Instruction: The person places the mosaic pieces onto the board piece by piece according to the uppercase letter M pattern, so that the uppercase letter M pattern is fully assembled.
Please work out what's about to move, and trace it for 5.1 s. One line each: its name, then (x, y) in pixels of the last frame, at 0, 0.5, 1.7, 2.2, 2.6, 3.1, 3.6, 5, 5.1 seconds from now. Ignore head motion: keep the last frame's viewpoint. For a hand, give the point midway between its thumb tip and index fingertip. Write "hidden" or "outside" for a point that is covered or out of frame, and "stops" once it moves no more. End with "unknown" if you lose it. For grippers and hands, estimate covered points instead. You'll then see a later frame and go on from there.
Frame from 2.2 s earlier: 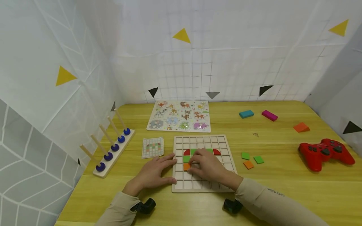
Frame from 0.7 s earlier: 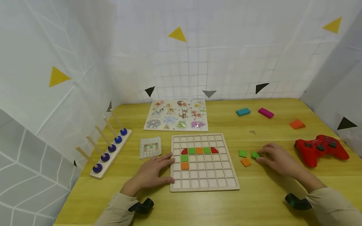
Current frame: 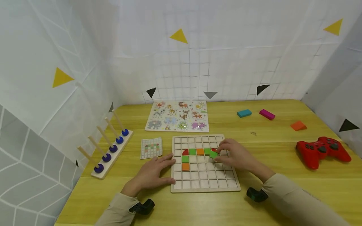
green square mosaic tile: (214, 154) (202, 158) stops
green square mosaic tile: (243, 155) (243, 155) (243, 155) (243, 155) (243, 155) (243, 154) (234, 151) (217, 158) (217, 158)
right hand: (219, 158) (207, 159) (209, 157) (251, 149) (249, 153) (249, 155) (240, 154) (223, 159) (223, 159)

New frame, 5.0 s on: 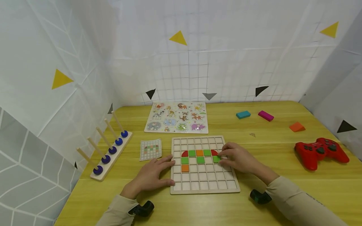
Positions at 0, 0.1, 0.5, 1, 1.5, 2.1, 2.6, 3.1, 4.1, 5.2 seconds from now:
orange square mosaic tile: hidden hidden hidden hidden (245, 164) (247, 166) (243, 163) (231, 162) (218, 163) (218, 164)
right hand: (223, 160) (222, 160) (223, 160) (229, 157) (248, 164) (252, 167) (249, 165) (236, 163) (224, 165) (223, 166)

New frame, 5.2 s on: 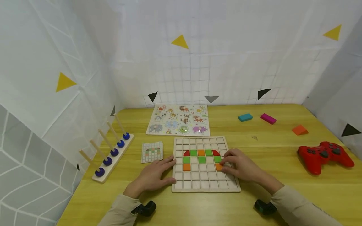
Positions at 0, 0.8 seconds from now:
right hand: (225, 168) (230, 158)

